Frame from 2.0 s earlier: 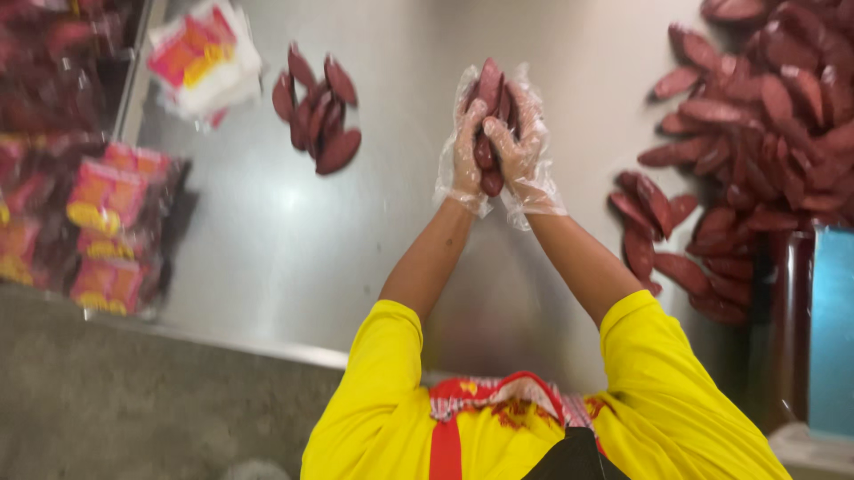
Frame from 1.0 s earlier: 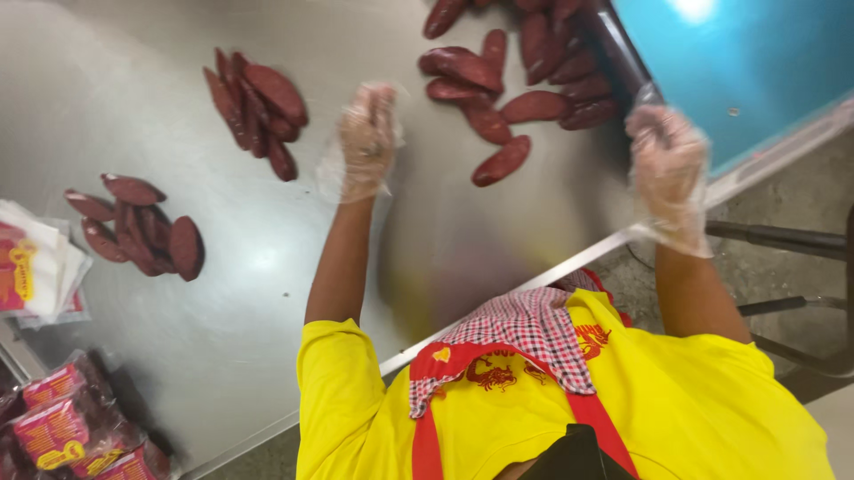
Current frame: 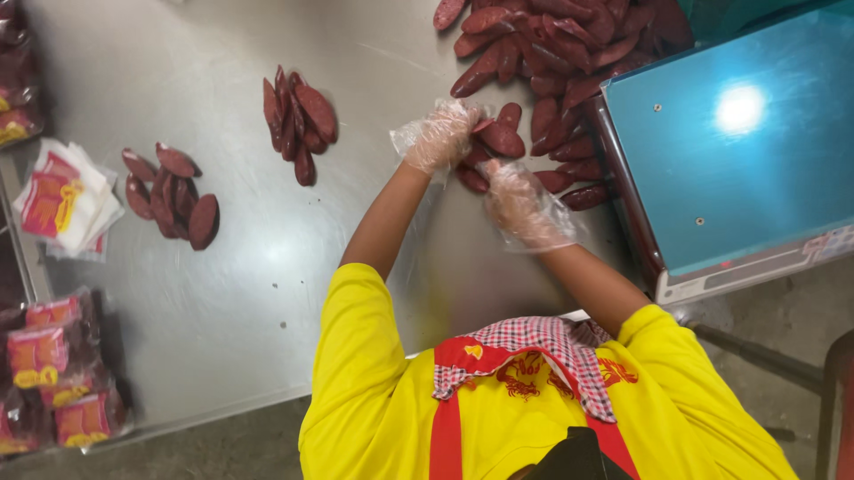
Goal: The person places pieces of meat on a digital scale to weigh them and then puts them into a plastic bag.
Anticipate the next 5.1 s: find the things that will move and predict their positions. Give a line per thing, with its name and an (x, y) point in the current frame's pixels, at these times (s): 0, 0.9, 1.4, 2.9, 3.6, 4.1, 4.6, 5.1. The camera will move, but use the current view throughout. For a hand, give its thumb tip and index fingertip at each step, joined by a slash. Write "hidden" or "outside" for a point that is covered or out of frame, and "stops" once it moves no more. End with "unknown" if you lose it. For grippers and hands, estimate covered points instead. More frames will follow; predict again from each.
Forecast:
oval sausage slice: hidden (661, 176) (562, 98) stops
oval sausage slice: hidden (685, 146) (579, 70) stops
oval sausage slice: hidden (728, 163) (664, 140) hidden hidden hidden hidden hidden
long sausage slice: hidden hidden hidden hidden hidden hidden (484, 75) (604, 80)
left hand: (470, 132)/(479, 116) (657, 181)/(692, 117) (462, 1)/outside (440, 142)/(402, 113) (492, 136)/(482, 114) (518, 122)/(519, 88) (477, 114)/(471, 89) (535, 86)/(516, 78)
right hand: (487, 167)/(486, 176) (703, 186)/(721, 155) (675, 166)/(707, 127) (465, 184)/(462, 174) (478, 235)/(482, 197) (690, 134)/(730, 92) (771, 162)/(791, 146) (761, 194)/(766, 175)

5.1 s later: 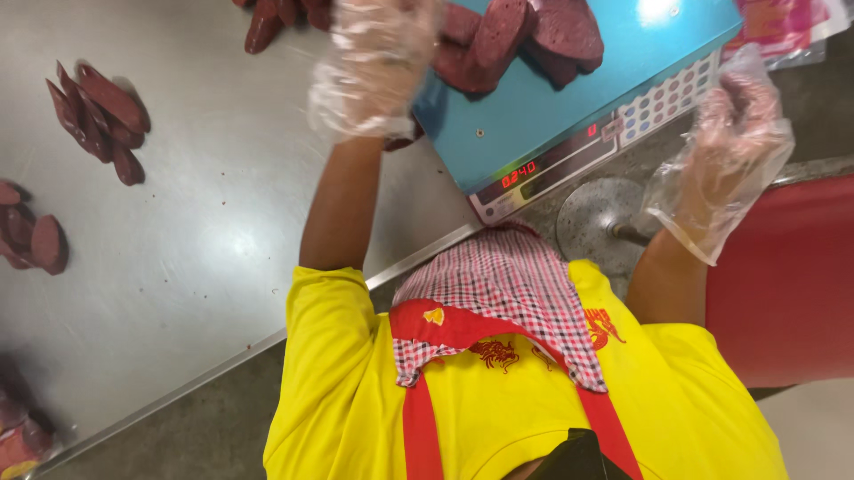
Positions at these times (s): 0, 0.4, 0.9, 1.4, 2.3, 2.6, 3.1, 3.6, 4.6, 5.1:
small sausage slice: hidden hidden (329, 30) (350, 89) (316, 114) stops
thick sausage slice: hidden hidden hidden hidden hidden hidden hidden (369, 79) (483, 134) (598, 128)
left hand: (443, 1)/outside (394, 61)/(363, 28) (329, 46)/(310, 27) (332, 82)/(359, 74) (469, 107)/(446, 74) (405, 73)/(435, 45) outside (353, 47)/(364, 52) (448, 31)/outside outside
right hand: (721, 92)/(726, 68) (696, 118)/(700, 100) (683, 128)/(690, 107) (605, 62)/(602, 32) (591, 54)/(591, 13) (634, 65)/(641, 23) (700, 73)/(708, 34) (573, 98)/(582, 55) (497, 159)/(491, 113) (603, 149)/(610, 106)

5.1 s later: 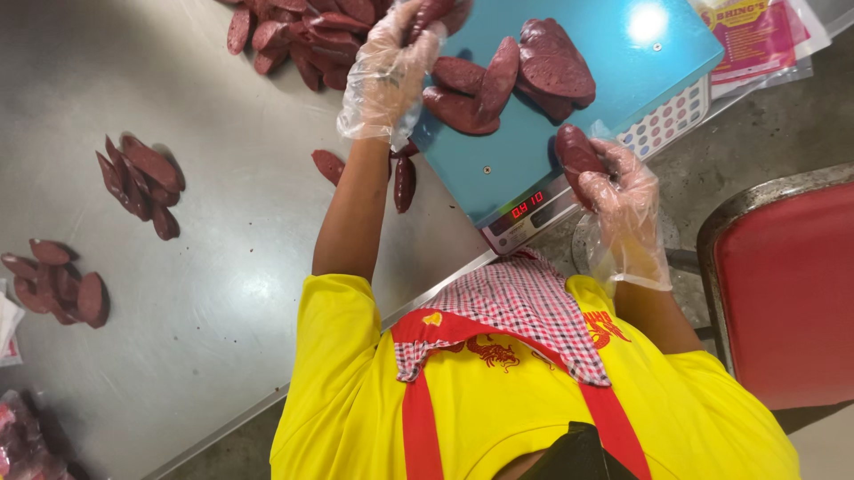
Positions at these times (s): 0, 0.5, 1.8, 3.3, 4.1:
bunch of dark red sausage slices: hidden hidden hidden (353, 138) (140, 170)
thick sausage slice: (579, 163) (567, 159) (524, 113) hidden hidden
left hand: (444, 33)/(452, 0) (467, 104)/(455, 51) (317, 104)/(309, 86) (308, 152)/(307, 109) (78, 192)/(21, 174)
right hand: (584, 179)/(586, 143) (573, 174)/(574, 139) (634, 130)/(649, 104) (340, 176)/(302, 124) (255, 232)/(226, 210)

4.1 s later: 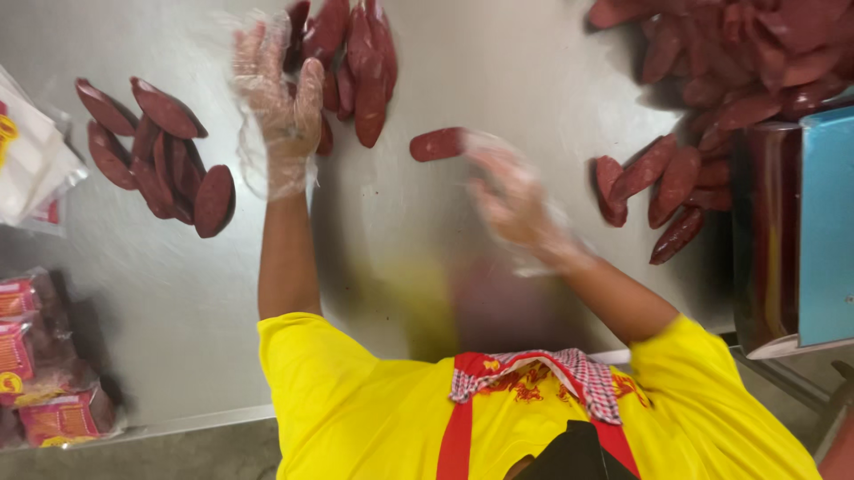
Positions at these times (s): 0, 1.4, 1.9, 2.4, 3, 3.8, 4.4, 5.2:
few stacked sausage slices: hidden hidden hidden hidden (788, 186) (761, 247) outside outside
left hand: (324, 71)/(289, 27) (651, 148)/(657, 130) (605, 61)/(609, 37) (753, 104)/(774, 82) (605, 99)/(600, 84) outside (718, 50)/(729, 26) outside
right hand: (478, 187)/(471, 155) outside outside outside (641, 186)/(664, 148) (630, 213)/(619, 191) outside outside

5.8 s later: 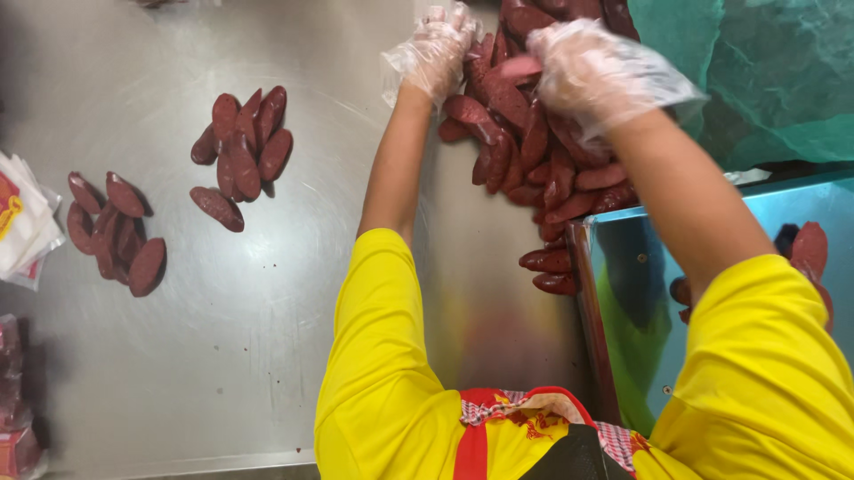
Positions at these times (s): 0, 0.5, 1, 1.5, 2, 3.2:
handful of sausage slices: (428, 57) (412, 43) (455, 68) (433, 65) (444, 95) (665, 250)
left hand: (459, 57)/(471, 23) (423, 57)/(415, 52) (466, 74)/(452, 75) (451, 73)/(438, 67) (458, 100)/(460, 119) (577, 137)/(547, 117)
right hand: (543, 55)/(547, 41) (599, 50)/(591, 34) (571, 75)/(579, 48) (501, 87)/(500, 79) (507, 102)/(495, 84) (801, 283)/(807, 266)

